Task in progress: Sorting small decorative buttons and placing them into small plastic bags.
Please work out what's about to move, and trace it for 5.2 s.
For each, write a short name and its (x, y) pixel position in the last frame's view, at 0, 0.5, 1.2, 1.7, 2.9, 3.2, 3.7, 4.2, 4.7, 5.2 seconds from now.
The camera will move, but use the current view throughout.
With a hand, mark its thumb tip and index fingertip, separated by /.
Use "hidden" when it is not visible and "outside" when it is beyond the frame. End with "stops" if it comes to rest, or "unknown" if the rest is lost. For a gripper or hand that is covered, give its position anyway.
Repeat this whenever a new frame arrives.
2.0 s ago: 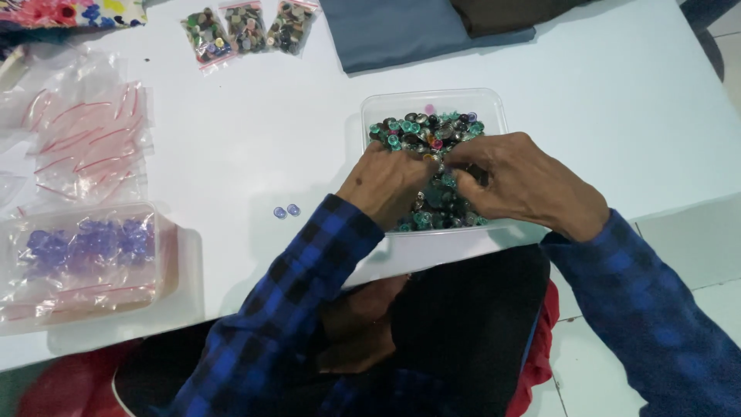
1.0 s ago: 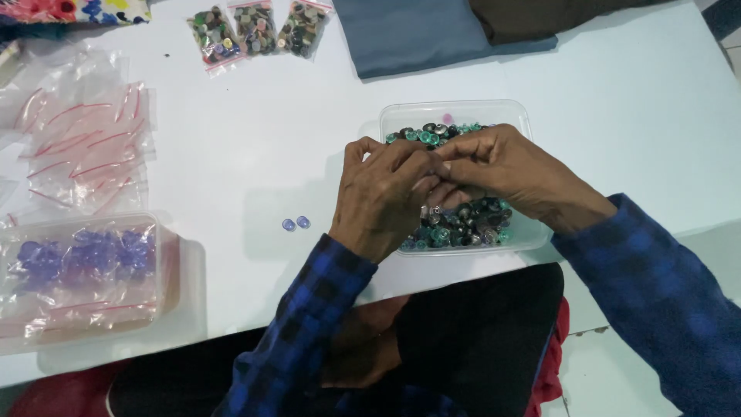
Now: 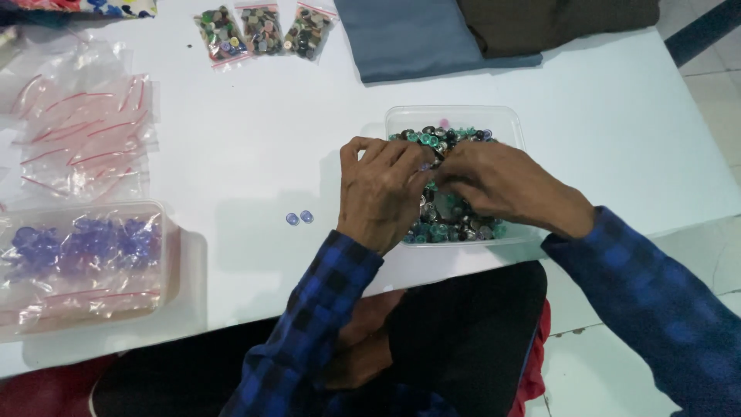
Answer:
translucent purple button: (426, 167) (444, 170) (316, 266) (280, 243) hidden hidden hidden hidden hidden hidden
left hand: (431, 168)/(433, 161) (448, 171)/(445, 162) (313, 263)/(310, 271) (292, 247)/(280, 237) (298, 245)/(289, 232) (301, 253)/(286, 225) (303, 256)/(279, 227) (414, 238)/(411, 226) (409, 228)/(418, 218) (413, 190)/(412, 181)
right hand: (448, 188)/(434, 183) (460, 164)/(444, 160) (331, 279)/(322, 261) (289, 243)/(276, 223) (304, 239)/(293, 218) (306, 240)/(299, 215) (329, 274)/(316, 244) (422, 203)/(401, 195) (452, 215)/(419, 219) (466, 196)/(442, 195)

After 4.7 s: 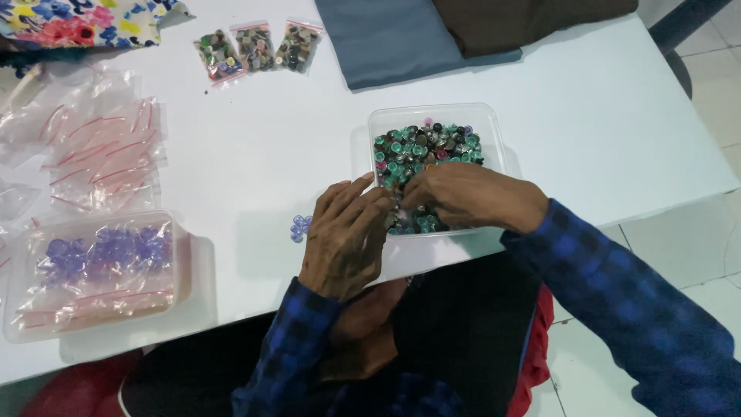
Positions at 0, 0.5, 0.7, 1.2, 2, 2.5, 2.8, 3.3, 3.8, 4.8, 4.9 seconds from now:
left hand: (387, 217)/(395, 207) (388, 181)/(388, 173) (387, 181)/(388, 172) (390, 173)/(398, 164) (396, 160)/(405, 147) (382, 156)/(392, 139) (387, 159)/(393, 143) (408, 174)/(400, 158) (404, 166)/(404, 165) (403, 159)/(406, 152) (408, 160)/(409, 154)
right hand: (433, 204)/(402, 210) (444, 184)/(422, 185) (415, 195)/(401, 187) (425, 174)/(416, 172) (432, 178)/(423, 185) (419, 185)/(405, 180) (422, 175)/(408, 163) (408, 164)/(408, 146) (456, 175)/(443, 175) (481, 165)/(466, 171) (479, 173)/(476, 179)

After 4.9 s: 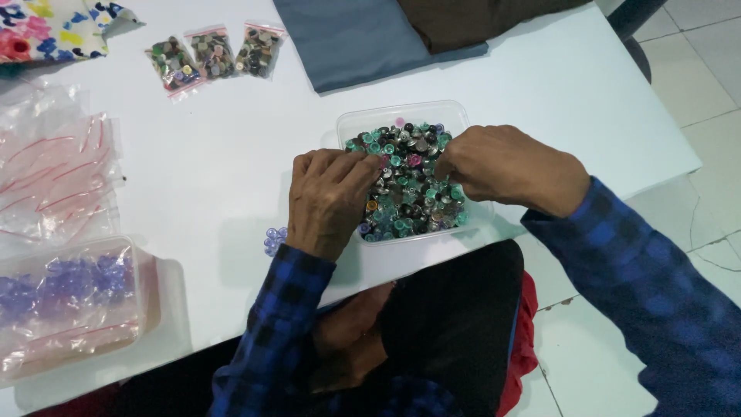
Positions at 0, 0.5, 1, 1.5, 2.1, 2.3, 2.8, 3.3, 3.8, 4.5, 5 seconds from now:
translucent purple button: hidden hidden hidden hidden hidden hidden hidden hidden (366, 171) (272, 225) (248, 263)
left hand: (381, 167)/(381, 160) (378, 168)/(375, 161) (378, 170)/(374, 164) (376, 165)/(370, 159) (374, 167)/(368, 161) (372, 165)/(368, 159) (370, 168)/(366, 163) (369, 169)/(365, 164) (370, 174)/(365, 166) (282, 228)/(268, 222) (258, 265)/(246, 257)
right hand: (454, 174)/(452, 180) (434, 175)/(422, 173) (414, 180)/(404, 179) (433, 174)/(421, 174) (394, 173)/(376, 170) (402, 169)/(389, 162) (388, 169)/(374, 163) (389, 189)/(374, 183) (394, 170)/(380, 158) (319, 258)/(310, 242) (268, 265)/(266, 232)

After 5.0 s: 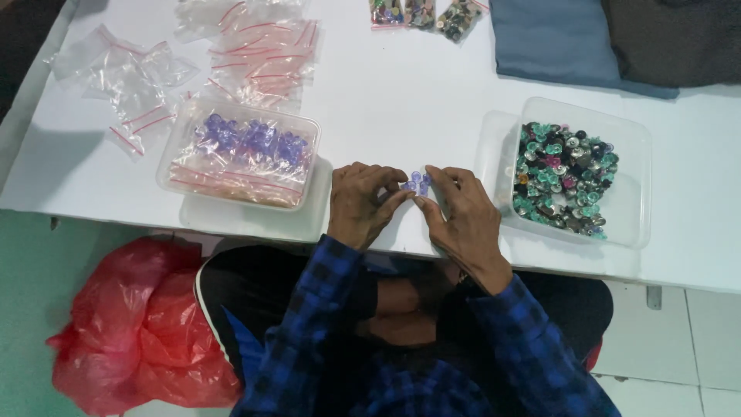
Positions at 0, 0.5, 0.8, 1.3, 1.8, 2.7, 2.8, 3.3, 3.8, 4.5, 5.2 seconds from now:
left hand: (412, 192)/(406, 181) (409, 199)/(409, 182) (407, 201)/(412, 184) (406, 202)/(412, 184) (409, 202)/(410, 185) (410, 196)/(411, 183) (411, 195)/(411, 183) (415, 205)/(412, 176) (544, 194)/(566, 173) (563, 172)/(564, 172) (547, 181)/(559, 176)
right hand: (419, 196)/(429, 168) (418, 200)/(423, 172) (420, 201)/(418, 180) (418, 203)/(422, 181) (425, 204)/(431, 176) (424, 198)/(428, 177) (425, 196)/(426, 178) (426, 200)/(433, 173) (623, 201)/(586, 183) (596, 221)/(560, 220) (602, 225)/(596, 218)

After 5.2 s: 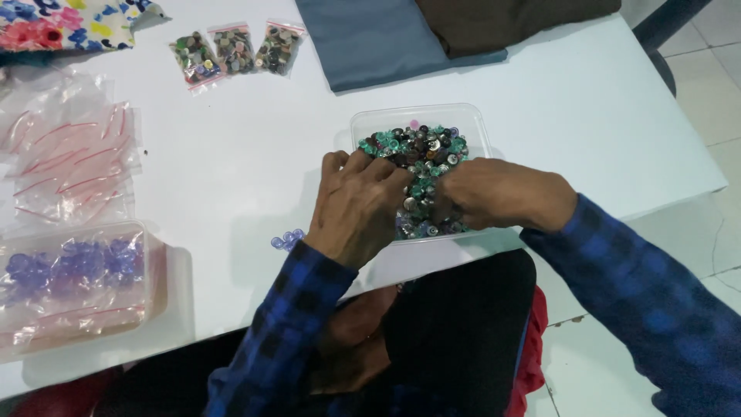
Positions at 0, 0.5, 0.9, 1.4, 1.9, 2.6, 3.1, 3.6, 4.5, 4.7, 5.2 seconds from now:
left hand: (396, 194)/(402, 187) (394, 185)/(411, 177) (397, 176)/(406, 170) (397, 178)/(405, 170) (404, 212)/(405, 218) (396, 167)/(404, 157) (387, 165)/(398, 146) (367, 158)/(391, 136) (388, 163)/(396, 144) (401, 175)/(405, 157) (378, 164)/(393, 147)
right hand: (462, 219)/(457, 212) (445, 197)/(442, 196) (415, 232)/(418, 226) (421, 196)/(409, 196) (433, 164)/(418, 167) (437, 190)/(414, 189) (418, 214)/(423, 222) (427, 194)/(407, 192) (403, 195)/(405, 196) (416, 182)/(407, 186) (418, 183)/(406, 184)

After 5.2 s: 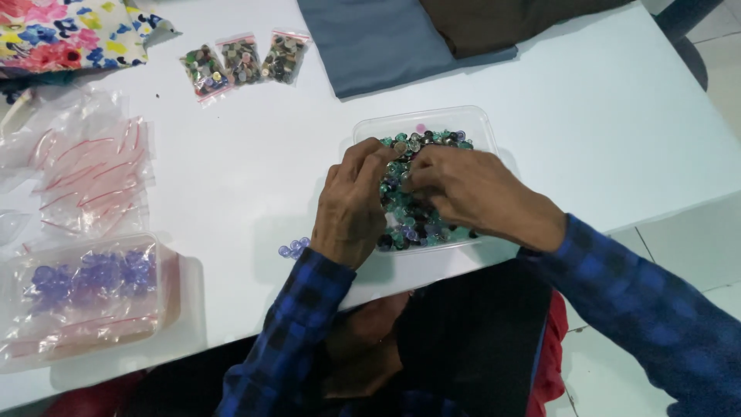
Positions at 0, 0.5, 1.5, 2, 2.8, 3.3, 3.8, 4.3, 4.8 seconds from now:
translucent purple button: hidden hidden (409, 188) hidden hidden hidden (384, 187) stops
left hand: (380, 173)/(395, 155) (377, 179)/(391, 156) (411, 191)/(408, 186) (411, 186)/(418, 185) (391, 184)/(395, 164) (390, 182)/(396, 172) (385, 191)/(384, 182) stops
right hand: (422, 190)/(411, 191) (412, 187)/(399, 188) (422, 185)/(404, 167) (427, 177)/(405, 160) (408, 209)/(405, 209) (462, 178)/(437, 176) (437, 194)/(418, 198) (429, 190)/(410, 194) (417, 185)/(401, 185)

